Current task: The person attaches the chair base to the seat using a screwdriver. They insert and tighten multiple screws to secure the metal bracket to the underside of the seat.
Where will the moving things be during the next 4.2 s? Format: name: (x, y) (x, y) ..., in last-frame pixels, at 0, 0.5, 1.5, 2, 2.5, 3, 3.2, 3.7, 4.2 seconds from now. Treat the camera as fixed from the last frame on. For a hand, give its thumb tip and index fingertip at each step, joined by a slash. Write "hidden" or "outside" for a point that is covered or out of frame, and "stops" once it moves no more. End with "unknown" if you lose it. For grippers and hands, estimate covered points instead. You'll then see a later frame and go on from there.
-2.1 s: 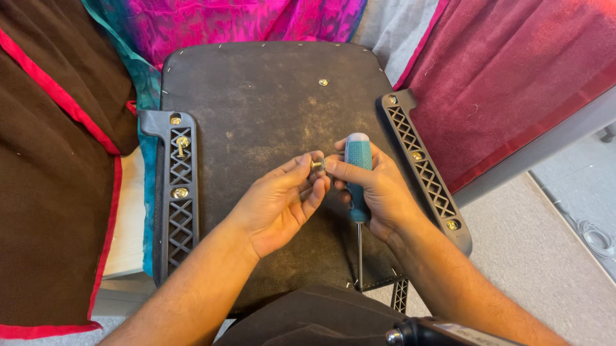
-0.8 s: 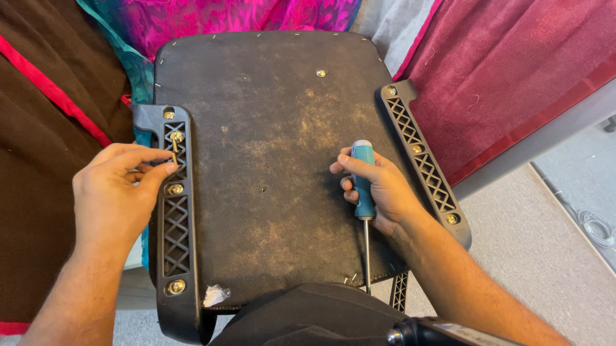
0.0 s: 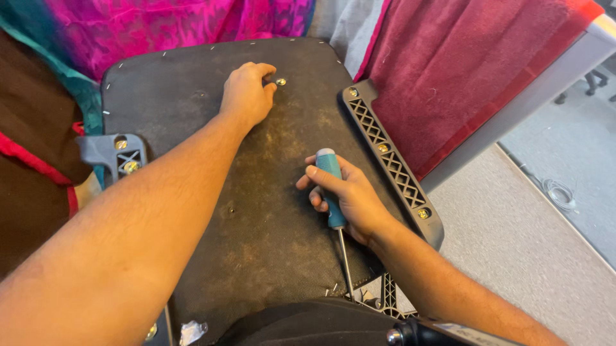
left hand: (274, 86)/(274, 71) (281, 82)/(272, 77) (280, 84)/(276, 80) (286, 79)/(275, 72) (284, 80)/(276, 74) (286, 81)/(278, 72) (288, 78)/(277, 73) (288, 81)/(282, 77) (292, 78)/(279, 75)

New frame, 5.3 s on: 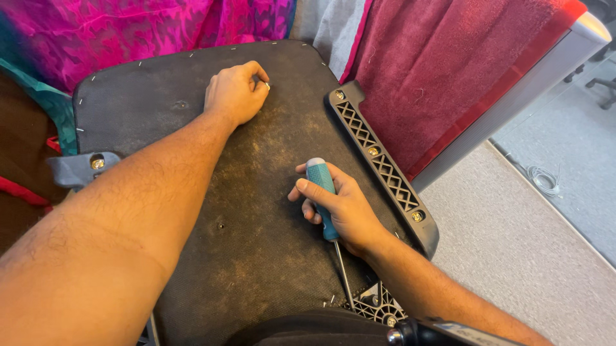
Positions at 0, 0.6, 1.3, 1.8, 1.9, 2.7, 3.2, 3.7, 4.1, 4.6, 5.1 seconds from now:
brass screw: (267, 86) (258, 85) (255, 86) (253, 82) hidden hidden hidden hidden hidden hidden hidden
left hand: (264, 86)/(261, 84) (264, 86)/(257, 76) (262, 87)/(255, 76) (262, 88)/(256, 85) (263, 83)/(248, 85) (262, 86)/(254, 84) (260, 83)/(248, 83) (263, 82)/(248, 84) (264, 81)/(252, 82) stops

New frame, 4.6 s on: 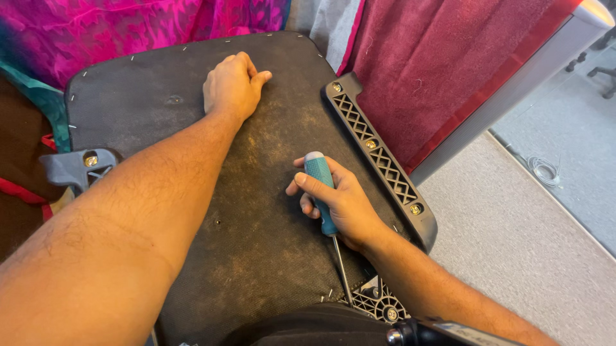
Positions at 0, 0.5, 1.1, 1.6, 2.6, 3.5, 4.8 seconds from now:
left hand: (267, 75)/(254, 77) (270, 72)/(257, 75) (264, 77)/(264, 76) (262, 63)/(248, 73) (267, 74)/(253, 71) (254, 68)/(259, 71) (292, 103)/(286, 113)

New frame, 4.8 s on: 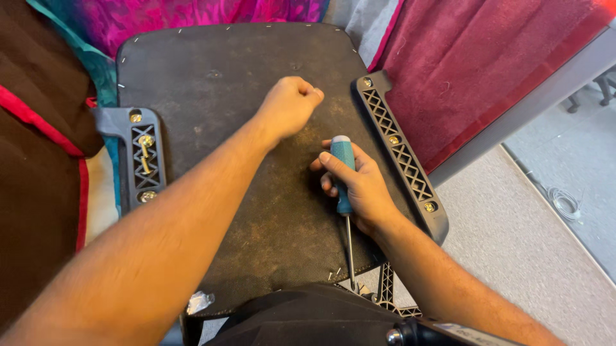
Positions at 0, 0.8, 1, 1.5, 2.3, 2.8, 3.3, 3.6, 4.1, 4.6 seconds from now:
teal-handled screwdriver: (345, 200) (289, 240) (266, 254) (252, 261) (251, 256) (262, 260) (279, 275) (303, 290) outside outside
brass screw: hidden (232, 197) (230, 200) (235, 198) (240, 191) (197, 209) (152, 228) (185, 226) stops
brass washer: hidden (264, 182) (242, 196) (230, 202) (239, 192) (193, 210) (146, 229) (180, 227) stops
left hand: (322, 93)/(314, 101) (201, 199)/(212, 190) (200, 207)/(198, 187) (186, 199)/(195, 185) (196, 221)/(207, 182) (86, 251)/(101, 218) (122, 271)/(115, 224) (127, 276)/(103, 228) outside/(376, 312) outside
right hand: (325, 156)/(323, 146) (248, 207)/(261, 179) (222, 223)/(231, 193) (205, 227)/(217, 201) (206, 217)/(222, 194) (211, 219)/(227, 206) (231, 234)/(245, 219) (291, 231)/(283, 215) (444, 319)/(435, 286) outside

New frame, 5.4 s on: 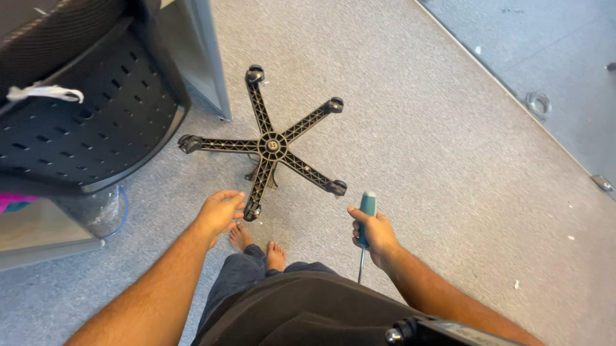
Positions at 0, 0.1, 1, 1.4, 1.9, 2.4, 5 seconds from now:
teal-handled screwdriver: (365, 234) (364, 232) (352, 220) (350, 218) (359, 224) (369, 188) hidden
five-legged chair base with metal bracket: (272, 145) (272, 145) (288, 158) (294, 158) (315, 151) (352, 111) hidden
left hand: (243, 194)/(240, 195) (253, 188)/(249, 189) (288, 174)/(267, 176) (294, 163)/(278, 178) (317, 159)/(300, 178) (358, 134)/(337, 146) unknown
right hand: (350, 208)/(357, 216) (350, 206)/(356, 212) (332, 204)/(339, 208) (335, 203)/(338, 204) (348, 209)/(353, 209) (351, 175)/(354, 177) unknown

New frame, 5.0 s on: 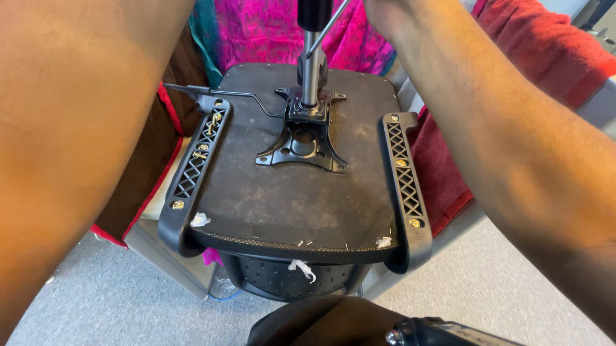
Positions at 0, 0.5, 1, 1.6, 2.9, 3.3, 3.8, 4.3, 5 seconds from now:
teal-handled screwdriver: hidden hidden (389, 75) (397, 171) (337, 166) (345, 184) (355, 181) stops
brass screw: (199, 156) (199, 156) (199, 156) (199, 156) (199, 156) (194, 159) (190, 150) (222, 143) (246, 161)
brass washer: (196, 155) (196, 155) (196, 155) (196, 155) (196, 155) (191, 158) hidden hidden (246, 158)
five-legged chair base with metal bracket: (311, 62) (308, 71) (298, 79) (293, 82) (292, 110) (285, 110) stops
left hand: outside (318, 17)/(308, 25) (314, 56)/(304, 55) (285, 55)/(290, 68) (246, 168)/(244, 154) (185, 167)/(184, 154) (183, 159)/(179, 151) (218, 151)/(214, 147) (239, 159)/(240, 160)

